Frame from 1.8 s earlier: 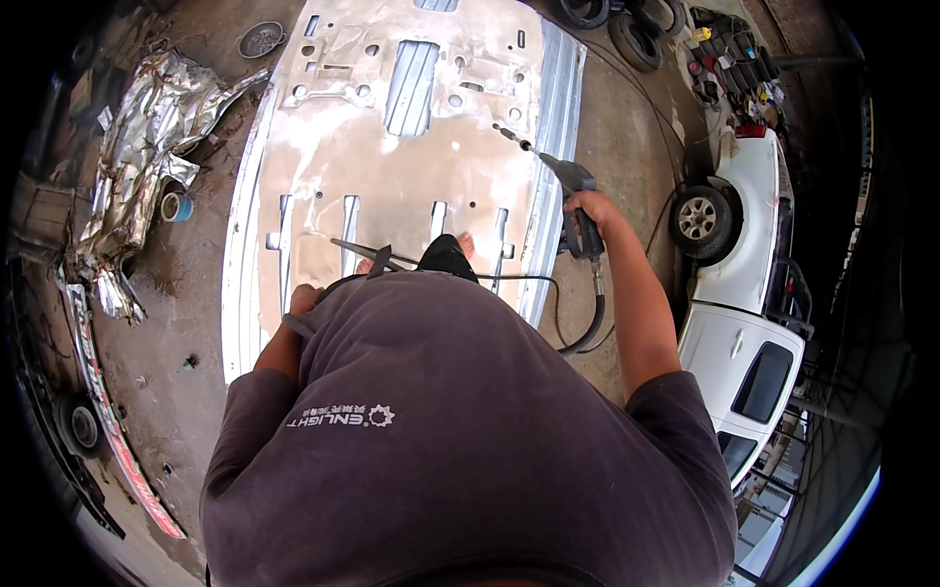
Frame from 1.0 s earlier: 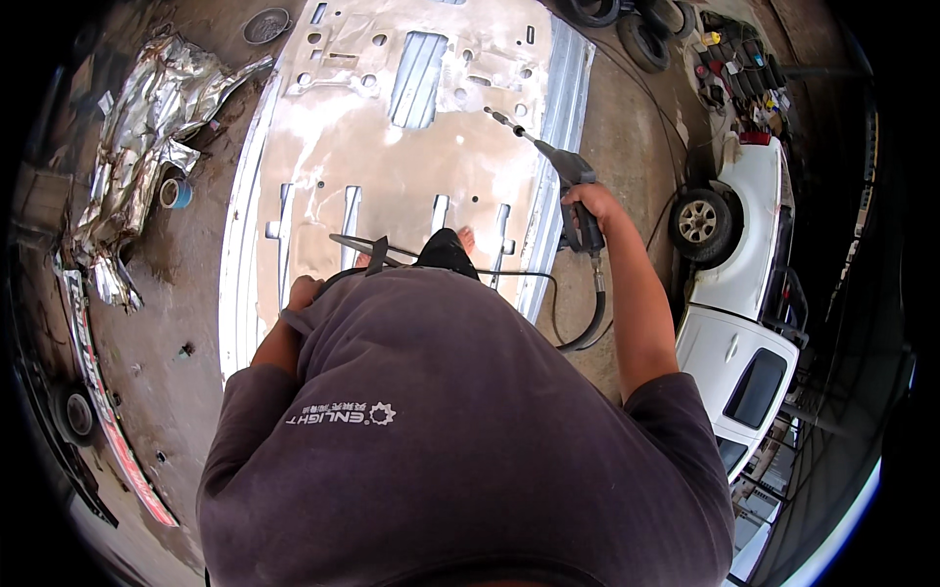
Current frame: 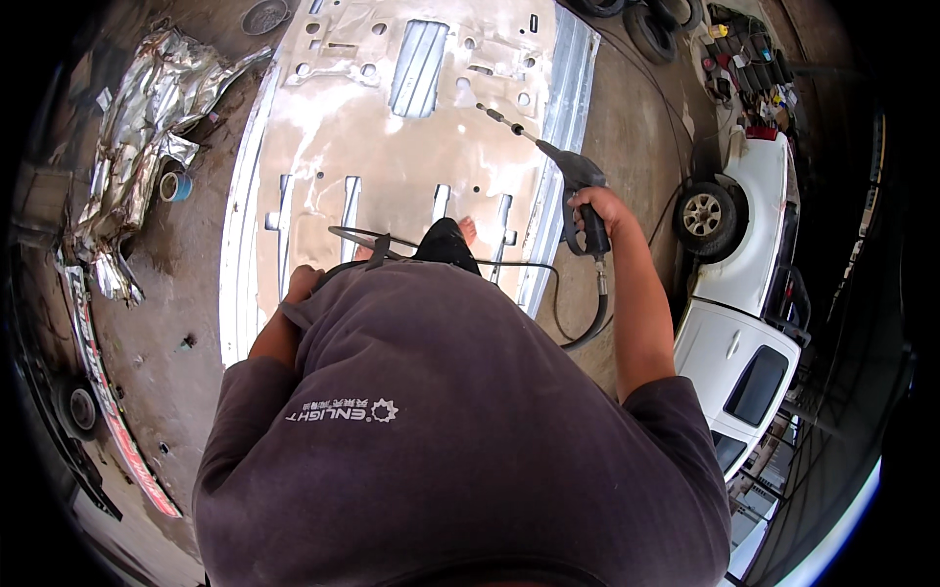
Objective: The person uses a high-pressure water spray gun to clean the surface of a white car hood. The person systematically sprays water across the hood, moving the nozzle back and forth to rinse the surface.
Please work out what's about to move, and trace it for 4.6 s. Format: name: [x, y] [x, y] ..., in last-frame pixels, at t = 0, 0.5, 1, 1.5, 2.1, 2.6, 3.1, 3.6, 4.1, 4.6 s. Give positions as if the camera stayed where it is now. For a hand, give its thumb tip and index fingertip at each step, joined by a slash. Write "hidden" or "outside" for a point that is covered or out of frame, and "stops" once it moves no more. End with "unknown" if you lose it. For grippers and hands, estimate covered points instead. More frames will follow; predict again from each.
black pressure washer spray gun: [576, 169] [595, 180] [597, 180] [597, 184] [592, 187] [601, 185] [595, 179] [595, 184] [588, 157] [563, 125]
right hand: [572, 200]/[574, 204] [588, 209]/[589, 214] [588, 208]/[588, 212] [588, 211]/[588, 216] [584, 214]/[586, 218] [591, 210]/[595, 215] [586, 204]/[588, 210] [585, 208]/[587, 214] [579, 180]/[582, 185] [553, 139]/[555, 144]

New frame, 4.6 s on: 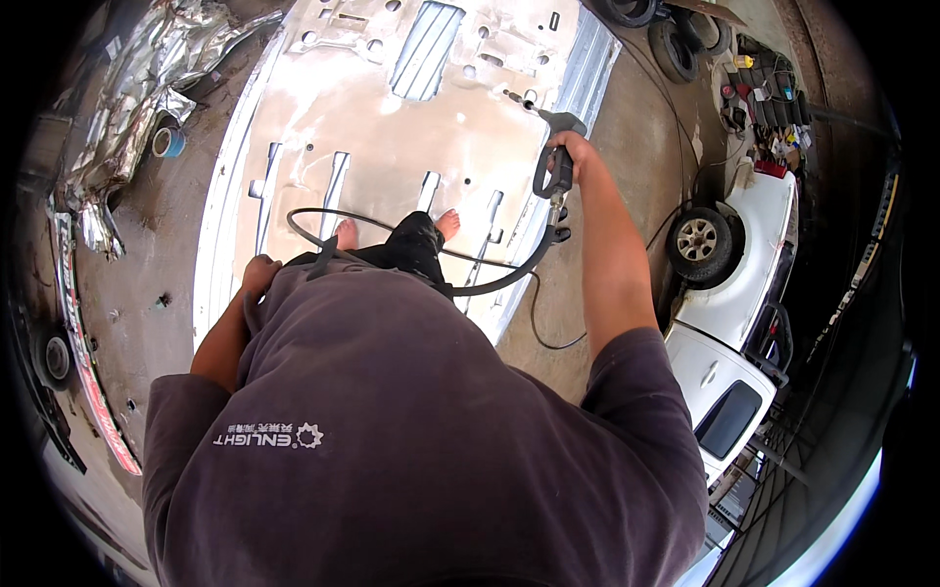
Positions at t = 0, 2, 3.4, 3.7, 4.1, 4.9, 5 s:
black pressure washer spray gun: [561, 126] [563, 167] [602, 199] [585, 221] [575, 194] [526, 184] [524, 186]
left hand: [278, 264]/[271, 269] [351, 270]/[342, 262] [333, 259]/[332, 253] [335, 262]/[333, 252] [349, 264]/[342, 253] stops
right hand: [549, 140]/[550, 145] [551, 190]/[554, 194] [585, 212]/[584, 217] [574, 227]/[573, 233] [561, 216]/[562, 221] [516, 215]/[518, 218] [514, 213]/[516, 217]

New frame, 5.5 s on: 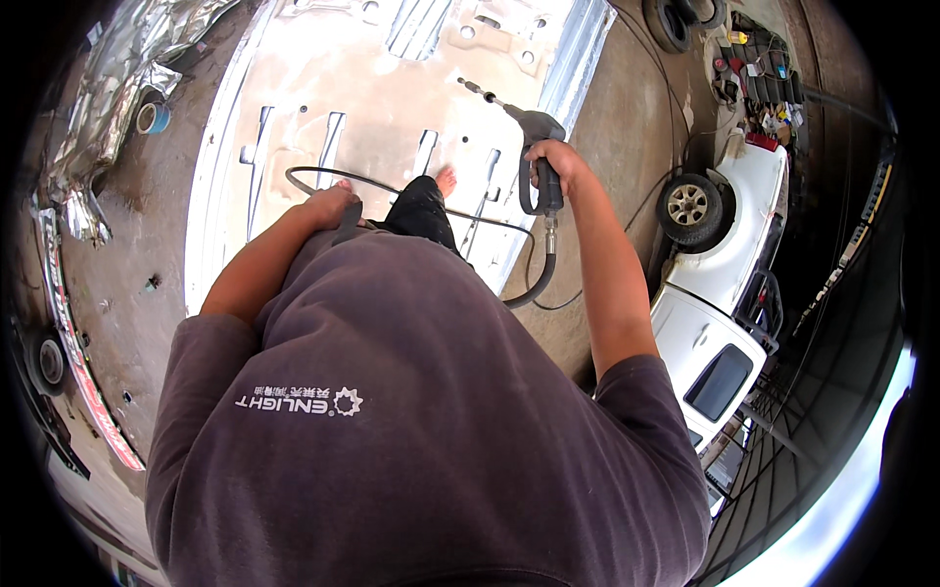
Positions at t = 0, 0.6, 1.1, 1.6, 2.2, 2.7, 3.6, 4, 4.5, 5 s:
black pressure washer spray gun: [538, 126] [543, 126] [543, 120] [564, 161] [583, 181] [560, 156] [548, 152] [548, 148] [548, 143] [539, 142]
right hand: [528, 153]/[531, 158] [533, 151]/[533, 156] [532, 147]/[533, 152] [554, 174]/[557, 181] [573, 196]/[574, 201] [547, 179]/[552, 183] [537, 173]/[537, 178] [539, 170]/[540, 175] [540, 162]/[542, 168] [532, 168]/[536, 172]

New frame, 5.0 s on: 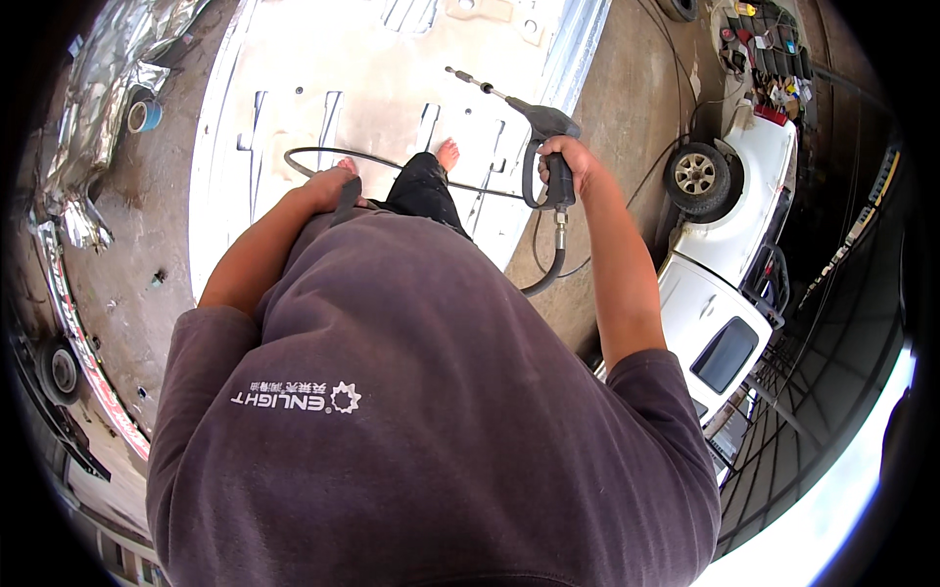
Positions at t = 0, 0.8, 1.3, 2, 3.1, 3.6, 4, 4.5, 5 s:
black pressure washer spray gun: [548, 122] [550, 128] [550, 131] [558, 159] [564, 217] [512, 188] [435, 222] [417, 199] [417, 179]
black pressure hose: [323, 148] [321, 149] [321, 149] [342, 147] [483, 318] [420, 298] [491, 238] [330, 151] [336, 125]
left hand: [361, 205]/[350, 196] [361, 204]/[352, 195] [361, 205]/[352, 196] [373, 220]/[365, 211] [551, 274]/[529, 223] [452, 290]/[451, 261] [400, 293]/[385, 270] [369, 223]/[361, 216] [370, 200]/[363, 198]
right hand: [541, 149]/[545, 154] [540, 149]/[542, 156] [541, 154]/[541, 159] [546, 185]/[547, 190] [562, 198]/[557, 200] [460, 188]/[450, 177] [407, 249]/[400, 232] [425, 173]/[412, 170] [423, 147]/[418, 151]

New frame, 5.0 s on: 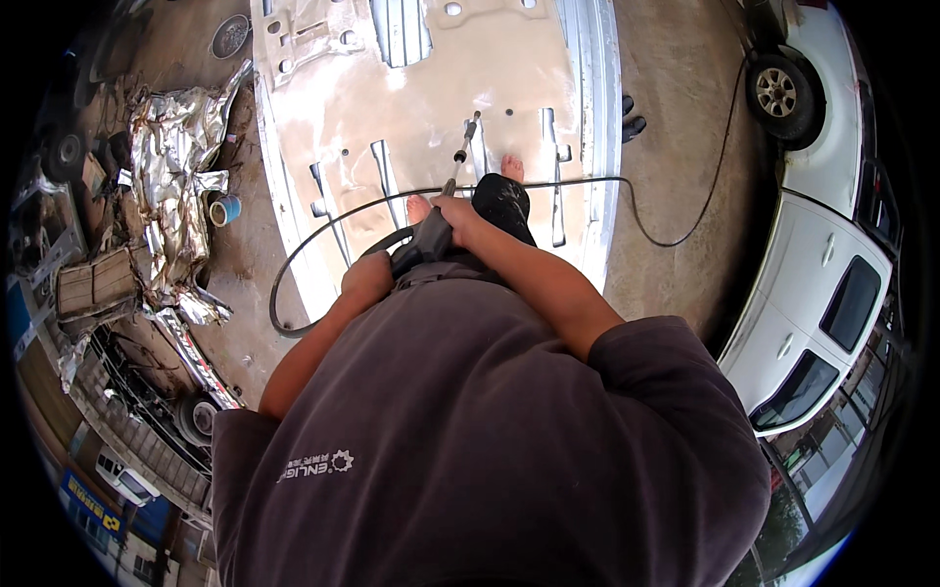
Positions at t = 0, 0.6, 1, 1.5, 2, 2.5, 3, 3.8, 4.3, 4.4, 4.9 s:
black pressure washer spray gun: [430, 235] [500, 185] [513, 172] [510, 178] [523, 165] [535, 158] [530, 159] [521, 180] [493, 194] [484, 197] [442, 213]
black pressure hose: [338, 219] [385, 156] [398, 150] [382, 190] [384, 183] [398, 173] [401, 192] [387, 229] [370, 268] [358, 274] [327, 304]
left hand: [386, 273]/[384, 270] [463, 215]/[460, 222] [492, 208]/[485, 216] [493, 215]/[485, 223] [509, 210]/[502, 218] [521, 209]/[513, 217] [527, 209]/[516, 216] [522, 232]/[511, 241] [494, 255]/[487, 262] [485, 259]/[478, 266] [429, 284]/[426, 286]
right hand: [431, 199]/[426, 205] [486, 154]/[486, 162] [493, 150]/[490, 153] [482, 160]/[479, 160] [497, 150]/[494, 150] [511, 142]/[511, 141] [501, 141]/[504, 143] [488, 168]/[482, 168] [460, 185]/[460, 182] [454, 187]/[454, 184] [426, 196]/[425, 199]

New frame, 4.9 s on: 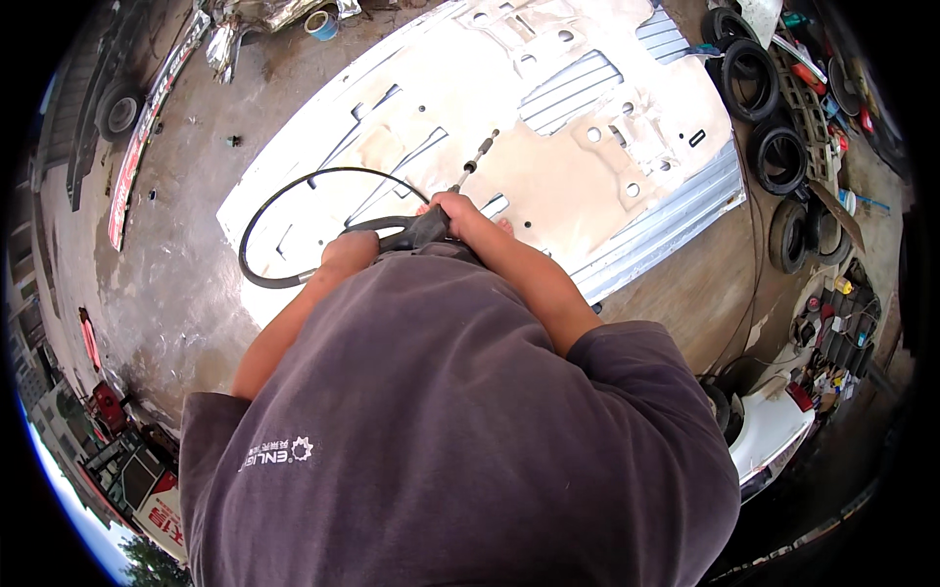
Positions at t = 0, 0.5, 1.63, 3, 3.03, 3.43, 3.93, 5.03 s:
black pressure washer spray gun: [427, 227] [415, 214] [446, 184] [408, 202] [408, 203] [407, 206] [363, 222] [348, 236]
black pressure hose: [301, 178] [292, 163] [324, 124] [288, 158] [288, 158] [281, 168] [257, 213] [254, 252]
left hand: [372, 255]/[368, 253] [358, 236]/[355, 234] [392, 196]/[389, 200] [347, 221]/[347, 220] [347, 221]/[346, 220] [346, 227]/[345, 228] [310, 259]/[310, 258] [310, 288]/[309, 285]
right hand: [430, 204]/[427, 205] [422, 191]/[423, 192] [444, 166]/[446, 168] [413, 185]/[412, 186] [412, 186]/[412, 186] [411, 189]/[410, 189] [365, 202]/[368, 201] [348, 213]/[352, 213]

